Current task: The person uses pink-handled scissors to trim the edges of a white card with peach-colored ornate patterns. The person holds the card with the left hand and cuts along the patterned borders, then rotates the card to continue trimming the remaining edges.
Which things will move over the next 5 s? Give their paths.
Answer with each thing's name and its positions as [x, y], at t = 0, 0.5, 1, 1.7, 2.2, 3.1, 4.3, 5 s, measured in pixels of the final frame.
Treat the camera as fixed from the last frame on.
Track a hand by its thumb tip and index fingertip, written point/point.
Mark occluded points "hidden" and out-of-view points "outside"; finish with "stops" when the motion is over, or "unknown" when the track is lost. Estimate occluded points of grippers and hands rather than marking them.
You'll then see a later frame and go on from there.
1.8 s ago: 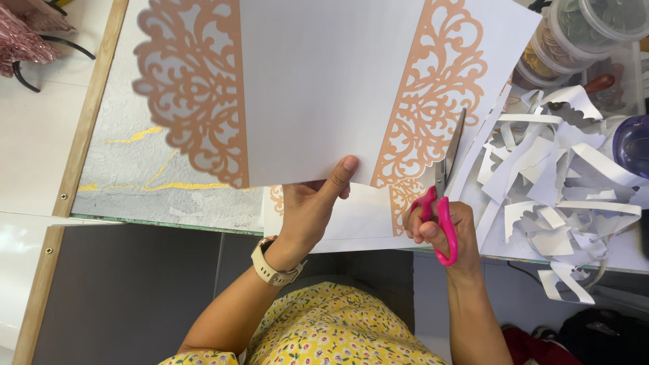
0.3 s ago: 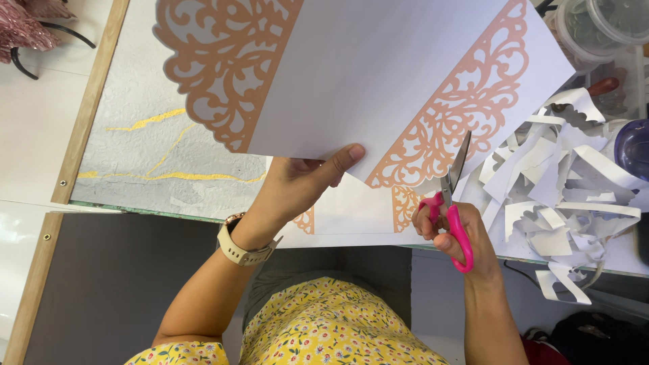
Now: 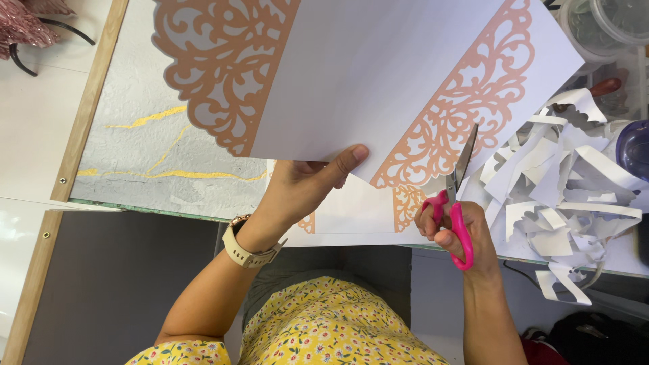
white card with peach ornate borders: [357, 71] [364, 69] [355, 97] [400, 149] [390, 204] [397, 207] [515, 191] [371, 185]
pink-handled scissors: [451, 190] [444, 196] [457, 186] [511, 184] [506, 183] [482, 141] [646, 137] [555, 180]
left hand: [354, 154]/[352, 160] [352, 153]/[347, 160] [376, 176]/[376, 187] [402, 86]/outside [380, 123]/[374, 121] [367, 138]/[361, 141] [431, 183]/[436, 151] [321, 154]/[324, 131]
right hand: [433, 238]/[425, 233] [431, 241]/[434, 246] [437, 223]/[424, 232] [476, 239]/[453, 204] [488, 217]/[462, 205] [471, 212]/[456, 196] [554, 190]/[537, 158] [475, 198]/[483, 185]

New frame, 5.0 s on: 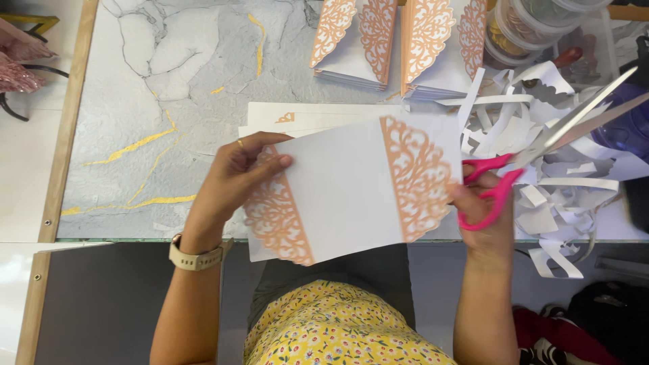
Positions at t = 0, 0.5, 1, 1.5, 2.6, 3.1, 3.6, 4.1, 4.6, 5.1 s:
white card with peach ornate borders: [343, 188] [319, 173] [314, 167] [322, 170] [319, 166] [311, 158] [287, 142] [282, 135] [315, 154] [309, 155]
pink-handled scissors: [525, 158] [496, 154] [440, 185] [446, 188] [450, 192] [436, 196] [416, 200] [410, 209] [436, 194] [430, 189]
left hand: [288, 164]/[289, 142] [260, 179]/[244, 167] [251, 179]/[232, 184] [259, 182]/[242, 183] [252, 175]/[236, 170] [237, 158]/[215, 149] [214, 128]/[189, 104] [210, 111]/[197, 90] [248, 150]/[236, 145] [238, 153]/[225, 149]
right hand: [452, 186]/[458, 172] [461, 183]/[438, 159] [410, 228]/[392, 220] [416, 235]/[394, 209] [411, 236]/[396, 226] [410, 248]/[404, 248] [412, 257]/[416, 258] [428, 266]/[440, 259] [426, 241]/[404, 247] [417, 233]/[406, 241]

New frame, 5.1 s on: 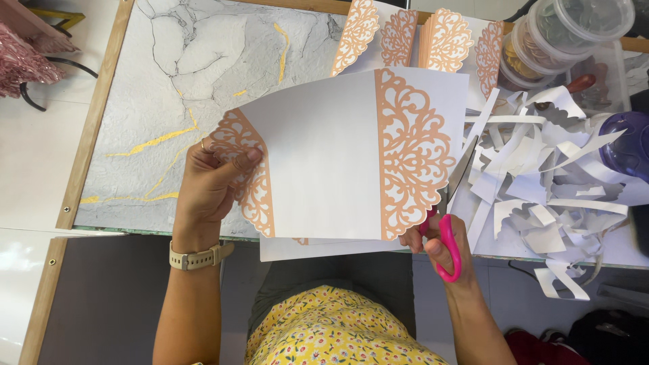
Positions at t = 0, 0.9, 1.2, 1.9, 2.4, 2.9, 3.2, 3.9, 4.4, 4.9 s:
white card with peach ornate borders: [327, 160] [313, 160] [313, 165] [318, 175] [335, 191] [395, 203] [404, 208] [374, 193] [351, 181] [336, 156]
pink-handled scissors: [443, 201] [440, 204] [439, 206] [439, 205] [450, 206] [518, 173] [526, 177] [500, 175] [469, 202] [418, 175]
left hand: [259, 154]/[246, 149] [243, 146]/[229, 138] [244, 153]/[233, 142] [253, 161]/[242, 155] [275, 183]/[263, 179] [338, 210]/[326, 195] [340, 220]/[335, 189] [317, 200]/[305, 186] [290, 182]/[277, 167] [295, 167]/[283, 135]
right hand: [429, 243]/[416, 251] [425, 250]/[437, 261] [429, 253]/[440, 263] [430, 253]/[433, 259] [435, 249]/[431, 260] [449, 237]/[443, 245] [442, 228]/[436, 237] [444, 225]/[439, 239] [441, 230]/[443, 254] [401, 206]/[408, 236]

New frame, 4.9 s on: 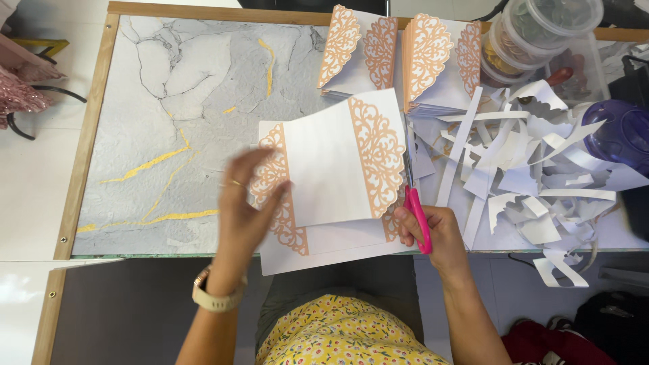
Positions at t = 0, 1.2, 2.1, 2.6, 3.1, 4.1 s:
white card with peach ornate borders: [327, 165] [293, 121] [314, 90] [331, 83] [332, 89] [331, 122]
pink-handled scissors: [409, 178] [416, 183] [408, 198] [408, 206] [416, 209] [440, 205]
left hand: [287, 180]/[272, 150] [334, 187]/[330, 181] [319, 172]/[302, 161] [320, 167]/[305, 155] [328, 179]/[320, 168] [358, 200]/[346, 185]
right hand: [395, 210]/[404, 239] [401, 225]/[391, 232] [398, 244]/[405, 257] [406, 252]/[416, 264] [410, 255]/[403, 256] [426, 246]/[416, 255]

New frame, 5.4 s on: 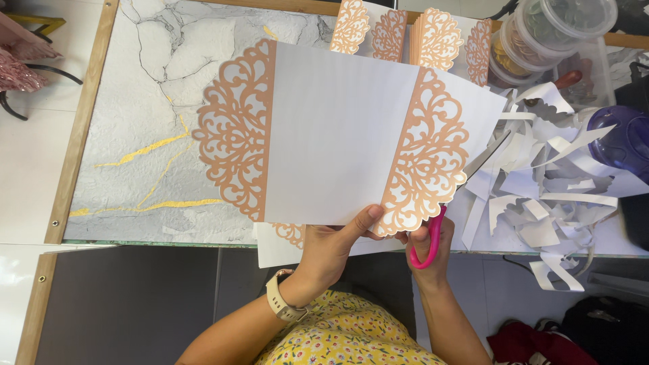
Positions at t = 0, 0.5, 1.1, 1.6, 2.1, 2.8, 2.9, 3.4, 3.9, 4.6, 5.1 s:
white card with peach ornate borders: [335, 140] [329, 129] [332, 119] [352, 154] [358, 158] [338, 112] [340, 105] [339, 105] [331, 92] [348, 82] [337, 79]
pink-handled scissors: [456, 189] [450, 188] [442, 197] [463, 199] [470, 189] [448, 192] [444, 193] [445, 194] [438, 197] [435, 206] [434, 208]
left hand: [380, 209]/[375, 198] [371, 204]/[365, 194] [357, 201]/[351, 194] [389, 215]/[379, 205] [392, 221]/[392, 206] [360, 193]/[351, 185] [354, 189]/[345, 183] [351, 192]/[344, 186] [339, 185]/[327, 171] [333, 175]/[322, 161] [331, 172]/[319, 158]
right hand: [416, 226]/[399, 230] [419, 229]/[404, 240] [421, 234]/[417, 246] [417, 228]/[405, 231] [411, 218]/[403, 229] [421, 223]/[417, 242] [421, 225]/[419, 244] [425, 231]/[413, 236] [418, 235]/[418, 248] [421, 247]/[430, 261] [426, 255]/[408, 247]

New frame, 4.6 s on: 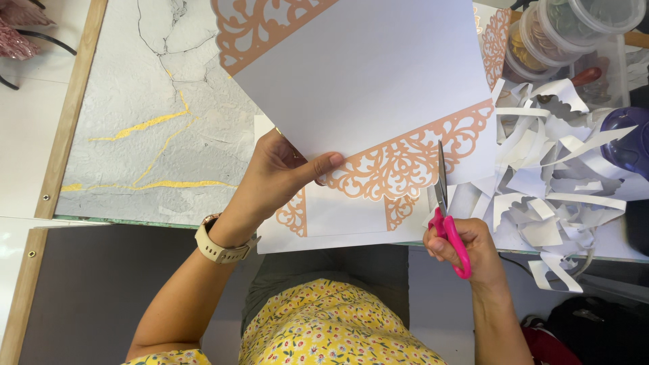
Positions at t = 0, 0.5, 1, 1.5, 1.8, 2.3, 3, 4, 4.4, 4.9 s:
white card with peach ornate borders: [363, 63] [352, 58] [341, 70] [362, 68] [378, 63] [379, 66] [347, 83] [383, 71] [381, 69] [333, 95]
pink-handled scissors: [441, 199] [441, 201] [428, 198] [422, 204] [420, 206] [417, 208] [426, 203] [423, 211] [427, 208] [436, 201]
left hand: [340, 161]/[330, 146] [339, 158]/[326, 143] [342, 164]/[327, 152] [347, 163]/[336, 147] [347, 162]/[338, 142] [348, 161]/[339, 143] [348, 178]/[334, 166] [349, 166]/[342, 151] [351, 168]/[341, 154] [356, 188]/[345, 177]
right hand: [425, 241]/[432, 255] [430, 248]/[411, 240] [421, 247]/[403, 243] [412, 250]/[404, 249] [411, 257]/[410, 254] [412, 258]/[416, 262] [419, 255]/[396, 246] [417, 263]/[410, 260] [419, 260]/[409, 257] [413, 253]/[391, 233]

